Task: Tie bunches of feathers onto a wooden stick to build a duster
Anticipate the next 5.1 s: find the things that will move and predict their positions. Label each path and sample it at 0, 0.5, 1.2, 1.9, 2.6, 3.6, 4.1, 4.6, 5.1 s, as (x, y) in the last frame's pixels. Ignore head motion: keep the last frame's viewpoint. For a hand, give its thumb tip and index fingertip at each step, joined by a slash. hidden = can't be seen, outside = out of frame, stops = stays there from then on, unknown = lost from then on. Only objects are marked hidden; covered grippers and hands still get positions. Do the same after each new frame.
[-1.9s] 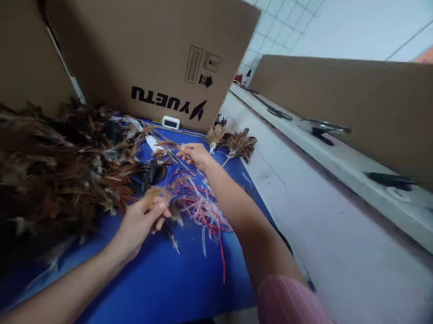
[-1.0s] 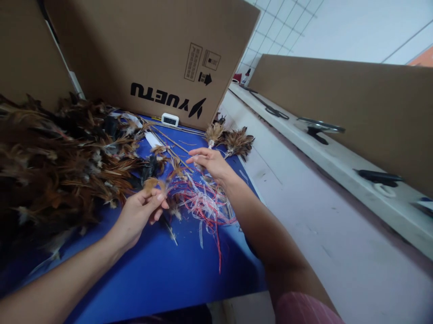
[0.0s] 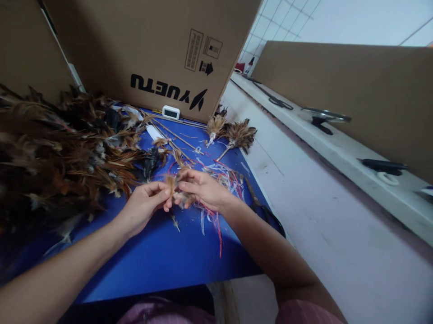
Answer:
small bunch of brown feathers: (169, 184) (167, 180) (172, 185) (173, 187) (178, 186) (162, 170) (160, 169) (149, 162) (149, 161)
curved brown feather: (178, 157) (178, 157) (178, 157) (178, 157) (178, 157) (178, 157) (178, 158) (171, 142) hidden
left hand: (175, 191)/(172, 198) (176, 190)/(172, 197) (181, 197)/(176, 205) (181, 199)/(178, 208) (180, 196)/(176, 205) (168, 182)/(163, 185) (167, 180)/(161, 184) (157, 173)/(152, 177) (156, 172)/(152, 176)
right hand: (176, 187)/(177, 181) (178, 194)/(175, 196) (183, 194)/(180, 195) (183, 196)/(179, 198) (186, 193)/(184, 193) (220, 179)/(218, 175) (185, 163)/(183, 166) (178, 151)/(176, 149) (166, 161)/(165, 159)

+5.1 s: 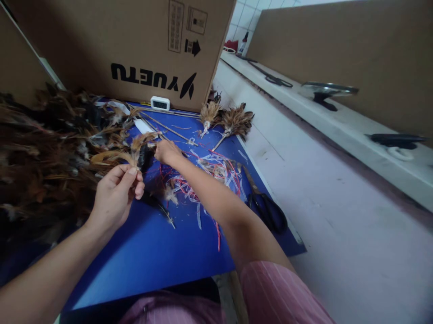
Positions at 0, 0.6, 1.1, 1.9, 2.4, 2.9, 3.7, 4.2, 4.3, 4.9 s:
small bunch of brown feathers: (131, 158) (131, 159) (131, 159) (120, 155) (127, 158) (124, 157) (126, 157) (130, 160) (132, 160) (159, 180)
dark brown feather: (153, 146) (168, 140) (146, 124) hidden hidden hidden hidden hidden hidden hidden
short brown feather: hidden hidden hidden (147, 139) (163, 144) (140, 109) hidden hidden hidden hidden
brown feather with pale fluffy base: (168, 193) (168, 193) (168, 193) (168, 193) (168, 193) (168, 193) (168, 193) (166, 189) (170, 185) (179, 180)
left hand: (140, 170)/(136, 174) (141, 170)/(138, 175) (139, 171)/(137, 176) (130, 165)/(128, 170) (135, 167)/(133, 173) (134, 166)/(132, 172) (135, 167)/(132, 173) (139, 169)/(136, 176) (141, 171)/(138, 177) (166, 190)/(162, 201)
right hand: (157, 156)/(155, 155) (177, 145)/(177, 145) (154, 126)/(154, 126) (156, 143)/(155, 143) (171, 145)/(171, 146) (145, 109)/(143, 110) (175, 193)/(174, 195) (177, 193)/(178, 197) (178, 189)/(181, 190) (174, 189)/(178, 186)

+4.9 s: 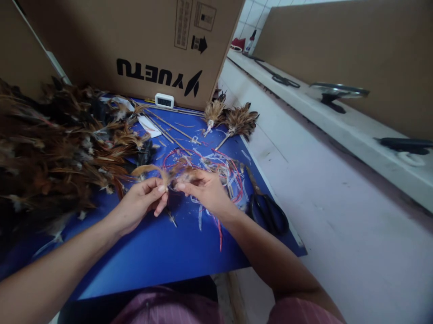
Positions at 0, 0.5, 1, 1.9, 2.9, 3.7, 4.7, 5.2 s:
small bunch of brown feathers: (162, 176) (167, 181) (169, 182) (171, 181) (158, 166) (157, 169) (177, 193) (180, 204)
short white plastic strip: hidden hidden hidden hidden (209, 160) (213, 147) hidden hidden
left hand: (170, 187)/(164, 198) (172, 191)/(167, 201) (174, 193)/(168, 204) (175, 194)/(169, 202) (166, 181)/(158, 186) (163, 181)/(158, 189) (162, 194)/(166, 194) (163, 200)/(170, 197)
right hand: (177, 186)/(181, 184) (175, 191)/(176, 186) (175, 191)/(175, 188) (175, 193)/(173, 192) (217, 166)/(212, 165) (212, 151)/(214, 155) (188, 186)/(184, 184) (182, 196)/(180, 198)

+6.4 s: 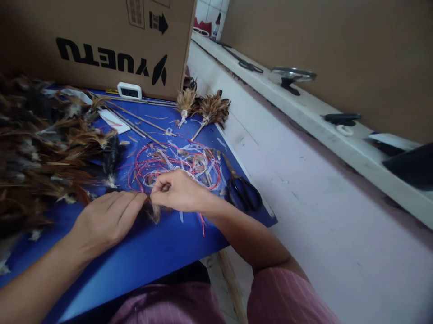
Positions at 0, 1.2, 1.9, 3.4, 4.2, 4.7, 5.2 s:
small bunch of brown feathers: (154, 207) (89, 153) (84, 152) (99, 157) (106, 161) (109, 162) (110, 162)
long black feather: (148, 212) (114, 227) (151, 137) stops
tangle of pink and white strings: (180, 165) (180, 165) (172, 178) (161, 153) stops
left hand: (135, 204)/(146, 200) (103, 165)/(94, 172) (104, 166)/(94, 170) (116, 171)/(105, 173) (122, 173)/(112, 176) (126, 173)/(115, 178) (125, 173)/(116, 179)
right hand: (152, 199)/(154, 201) (156, 219)/(157, 224) (180, 178)/(184, 170) (201, 131)/(200, 126) (198, 147)/(198, 148) (209, 150)/(208, 151) (207, 141)/(206, 140)

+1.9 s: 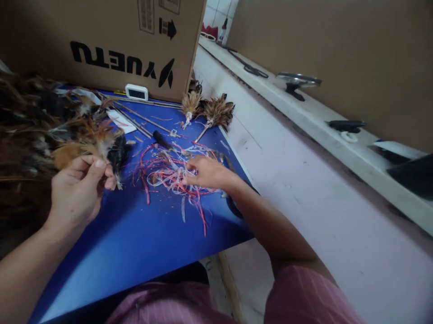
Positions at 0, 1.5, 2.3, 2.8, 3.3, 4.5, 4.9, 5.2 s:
small bunch of brown feathers: (95, 149) (108, 155) (115, 158) (117, 159) (118, 160) stops
tangle of pink and white strings: (175, 177) (167, 153) stops
left hand: (113, 163)/(103, 167) (124, 168)/(112, 170) (129, 171)/(120, 174) (132, 171)/(122, 175) (132, 171)/(122, 177) stops
right hand: (184, 178)/(187, 170) (205, 132)/(204, 128) (202, 148)/(202, 150) (213, 152)/(212, 153) (211, 142)/(210, 142) (216, 159)/(213, 160) (223, 155)/(222, 153) (222, 156)/(220, 158)

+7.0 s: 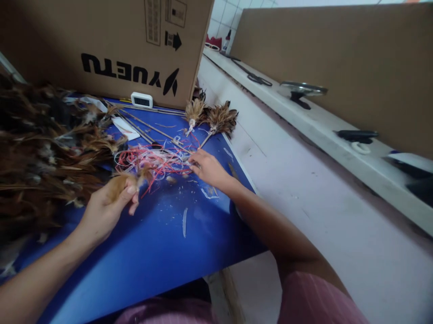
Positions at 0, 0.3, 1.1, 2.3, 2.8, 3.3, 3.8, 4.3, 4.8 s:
small bunch of brown feathers: (131, 182) (142, 185) (146, 184) (149, 187) (164, 203) (165, 211) (165, 216) stops
left hand: (138, 187)/(135, 198) (141, 190)/(138, 200) (140, 189)/(139, 200) (140, 187)/(140, 199) (148, 202)/(150, 207) (148, 208)/(153, 209) (149, 212)/(155, 211) (150, 214)/(156, 213) (151, 216)/(157, 214)
right hand: (193, 166)/(188, 164) (190, 140)/(186, 139) (179, 129)/(179, 133) (162, 123)/(160, 128) (164, 176)/(161, 178) (167, 205)/(167, 208) (168, 209)/(168, 213) stops

